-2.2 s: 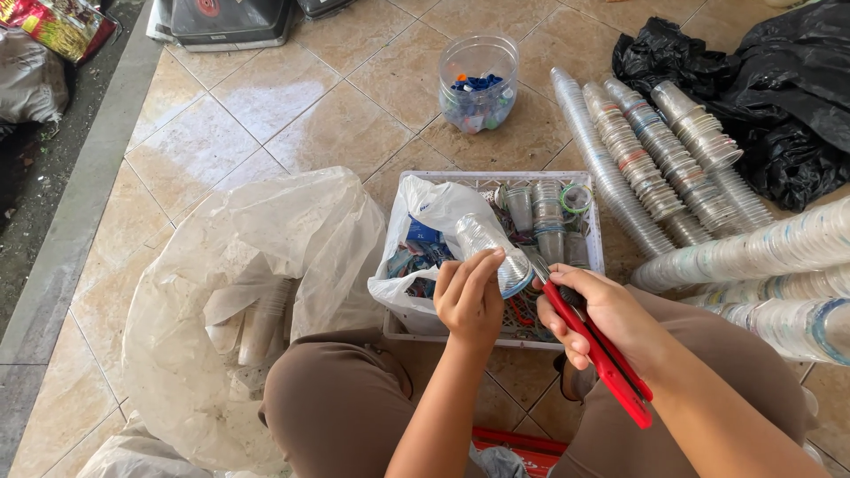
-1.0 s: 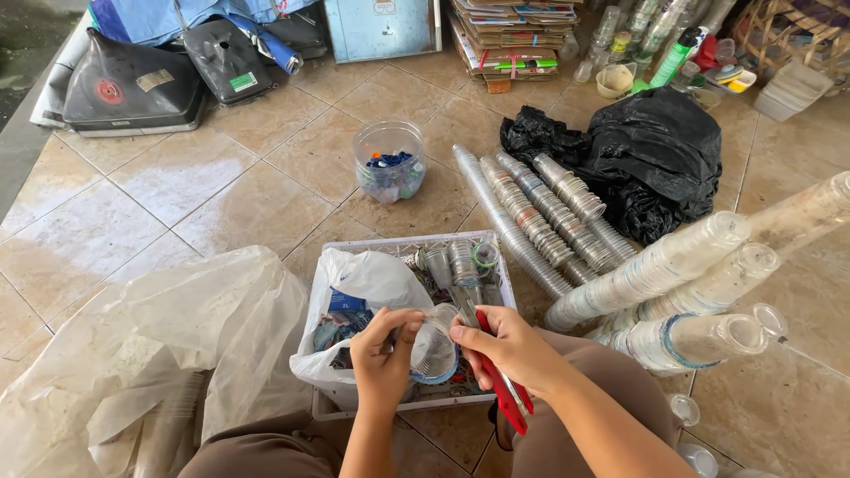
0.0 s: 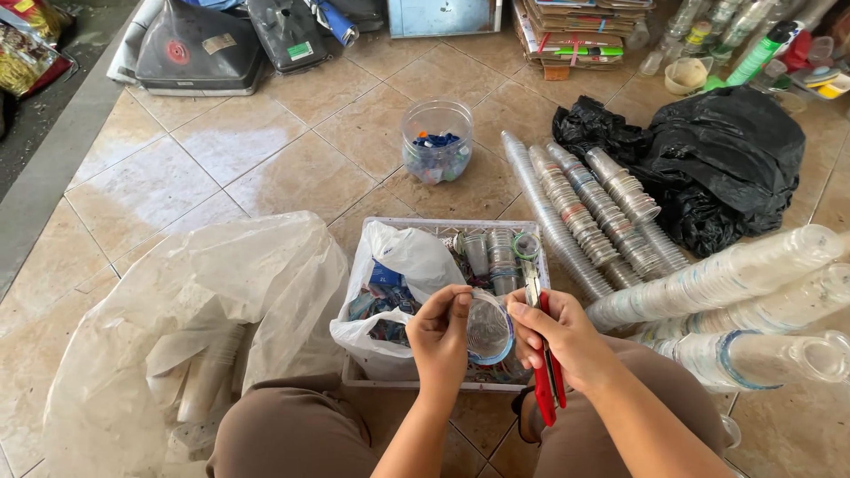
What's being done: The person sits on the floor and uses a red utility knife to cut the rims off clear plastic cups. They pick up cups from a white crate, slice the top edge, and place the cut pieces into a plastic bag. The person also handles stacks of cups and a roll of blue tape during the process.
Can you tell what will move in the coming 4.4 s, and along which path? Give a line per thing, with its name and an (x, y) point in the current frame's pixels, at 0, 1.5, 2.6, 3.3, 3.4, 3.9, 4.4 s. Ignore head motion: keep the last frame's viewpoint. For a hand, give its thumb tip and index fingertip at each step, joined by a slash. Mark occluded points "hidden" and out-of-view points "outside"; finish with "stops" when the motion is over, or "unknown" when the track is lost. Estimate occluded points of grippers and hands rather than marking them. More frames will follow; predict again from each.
red utility knife: (545, 348) (536, 331) (570, 323) (510, 331) (512, 333) (523, 344) (522, 349)
clear plastic cup with blue rim: (486, 328) (460, 309) (510, 307) (427, 257) (426, 258) (435, 263) (446, 273)
left hand: (466, 298)/(470, 291) (437, 280)/(439, 274) (506, 278)/(510, 275) (430, 267)/(437, 257) (429, 269)/(438, 259) (438, 286)/(451, 268) (450, 287)/(460, 275)
right hand: (515, 310)/(504, 310) (517, 294)/(510, 277) (540, 285)/(534, 284) (490, 287)/(472, 301) (490, 286)/(470, 302) (493, 289)/(474, 307) (495, 290)/(480, 309)

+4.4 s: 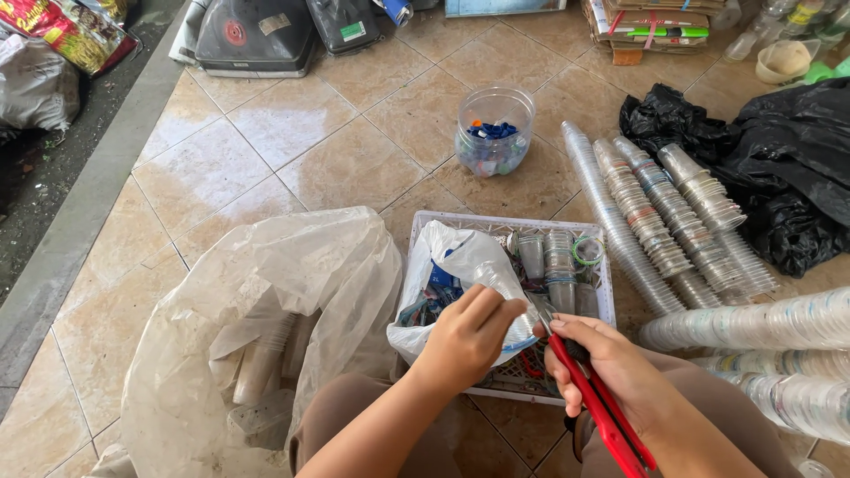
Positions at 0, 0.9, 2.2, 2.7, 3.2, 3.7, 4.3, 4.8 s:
red utility knife: (590, 388) (599, 372) (615, 339) (618, 336) (608, 334) (625, 328) stops
clear plastic cup with blue rim: (509, 300) (521, 309) (548, 331) (545, 341) (536, 329) (552, 313) (552, 310) (546, 315)
left hand: (511, 315)/(526, 304) (513, 303)/(519, 294) (537, 319)/(534, 323) (534, 315)/(529, 318) (509, 302)/(521, 281) (480, 279)/(483, 279) (480, 277)/(485, 276) (513, 304)/(517, 305)
right hand: (560, 317)/(541, 335) (583, 305)/(563, 313) (564, 340)/(567, 333) (562, 331)/(567, 326) (557, 324)/(563, 321) (578, 312)/(581, 306) (581, 310)/(582, 306) (574, 314)/(576, 306)

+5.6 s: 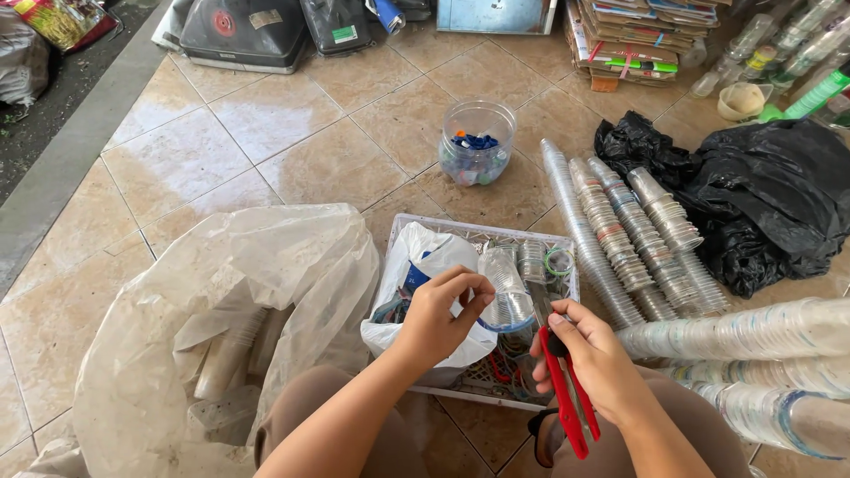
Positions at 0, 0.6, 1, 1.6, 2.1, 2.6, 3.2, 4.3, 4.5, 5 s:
red utility knife: (562, 372) (562, 382) (569, 389) (554, 388) (546, 384) (541, 381) (540, 388) (537, 399) (549, 392) (560, 331)
clear plastic cup with blue rim: (503, 291) (499, 281) (495, 278) (495, 294) (491, 298) (486, 292) (488, 292) (506, 328) (510, 323) (512, 357)
left hand: (487, 300)/(488, 295) (491, 303)/(498, 299) (493, 316)/(502, 310) (495, 317)/(499, 313) (494, 316)/(496, 313) (493, 317)/(499, 312) (494, 315)/(497, 311) (499, 317)/(506, 310) (499, 309)/(504, 305) (502, 319)/(502, 319)
right hand: (555, 318)/(540, 310) (549, 324)/(532, 322) (551, 326)/(533, 322) (538, 325)/(524, 325) (534, 326)/(523, 326) (529, 325)/(519, 324) (524, 327)/(514, 329) (513, 336)/(506, 336) (528, 326)/(524, 325) (521, 337)/(523, 325)

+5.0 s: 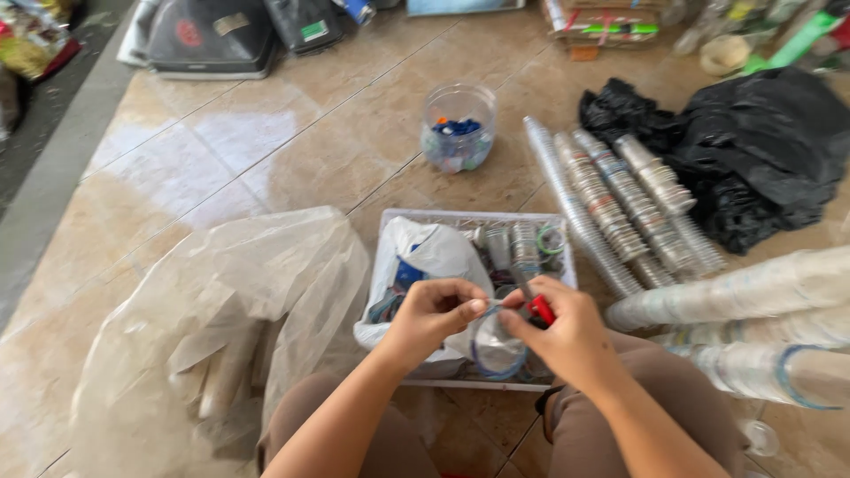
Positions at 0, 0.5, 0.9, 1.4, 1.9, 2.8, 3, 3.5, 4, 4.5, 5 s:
red utility knife: (542, 311) (531, 319) (535, 317) (534, 307) (545, 356) (555, 371) (555, 373) (545, 374) (534, 371) stops
clear plastic cup with blue rim: (497, 343) (484, 339) (490, 337) (487, 328) (484, 318) (490, 313) (480, 295) (488, 295) (488, 307) (486, 307) (486, 296)
left hand: (484, 305)/(484, 305) (471, 308)/(478, 299) (467, 308)/(474, 312) (470, 305)/(470, 307) (466, 291)/(467, 288) (469, 291)/(472, 288) (472, 294)/(473, 290) (483, 303)/(486, 296) (484, 293)/(490, 295) (480, 288)/(483, 291) (484, 294)/(492, 296)
right hand: (504, 321)/(505, 309) (498, 320)/(503, 316) (502, 316)/(508, 311) (502, 308)/(510, 299) (530, 298)/(521, 301) (528, 302)/(529, 307) (529, 303)/(530, 306) (516, 310)/(518, 313) (511, 308)/(514, 305) (506, 311)/(511, 305) (507, 313)/(511, 309)

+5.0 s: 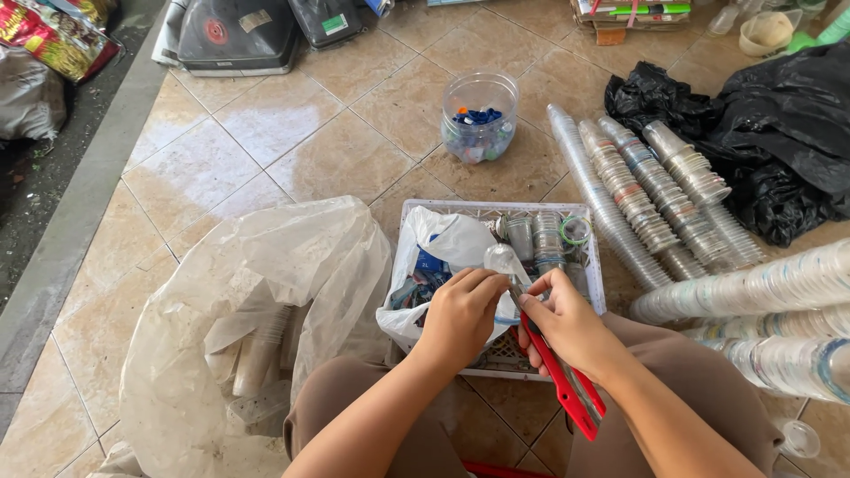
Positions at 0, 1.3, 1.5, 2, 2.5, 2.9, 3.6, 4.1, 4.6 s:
red utility knife: (552, 361) (545, 367) (546, 369) (584, 334) (564, 327) (578, 301) (621, 289) (623, 288) (623, 304)
clear plastic cup with blue rim: (506, 281) (504, 298) (502, 303) (513, 276) (514, 330) (527, 312) (551, 283) (552, 288) (539, 279)
left hand: (504, 279)/(511, 281) (495, 278)/(507, 285) (494, 274)/(507, 281) (489, 269)/(495, 273) (496, 287)/(498, 295) (493, 286)/(497, 295) (438, 276)/(433, 278) (516, 288)/(518, 279) (507, 285)/(504, 275)
right hand: (527, 299)/(531, 295) (517, 305)/(522, 302) (516, 306)/(523, 302) (546, 285)/(554, 270) (521, 308)/(521, 308) (538, 292)/(548, 295) (578, 267)/(589, 277) (575, 277)/(588, 280) (577, 282)/(578, 279)

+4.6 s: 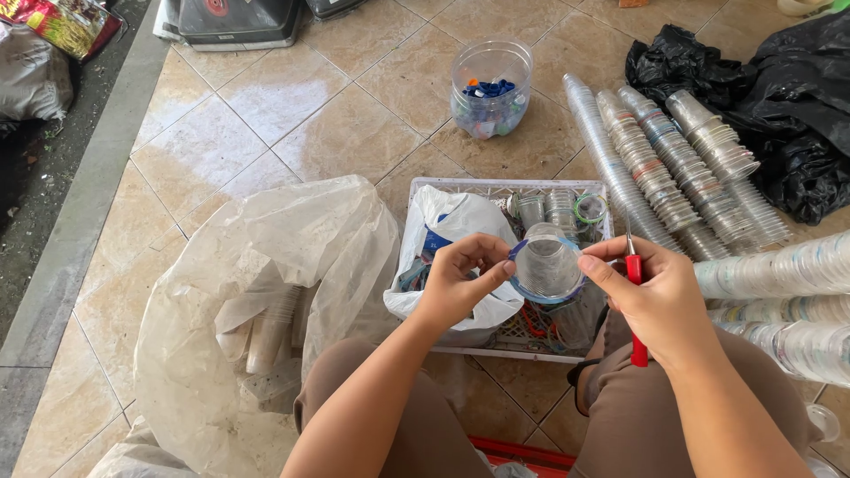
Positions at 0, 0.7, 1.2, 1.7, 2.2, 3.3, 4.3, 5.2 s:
red utility knife: (635, 289) (599, 312) (603, 314) (543, 298) (490, 241) hidden (571, 201) (508, 300)
clear plastic cup with blue rim: (546, 263) (515, 324) (522, 323) (484, 340) (404, 201) (393, 191) (509, 211) (475, 172)
small white plastic bag of scraps: (448, 259) (448, 259) (448, 259) (448, 259) (445, 279) (438, 260) stops
left hand: (512, 269)/(510, 259) (527, 277)/(535, 282) (531, 285)/(537, 280) (483, 283)/(482, 299) (356, 194)/(362, 189) (344, 190)/(349, 183) (491, 218)/(487, 212) (458, 189)/(457, 196)
right hand: (586, 266)/(587, 263) (551, 309)/(551, 311) (554, 290)/(552, 294) (498, 280)/(498, 286) (479, 259)/(511, 208) outside (543, 208)/(542, 202) (459, 262)/(487, 301)

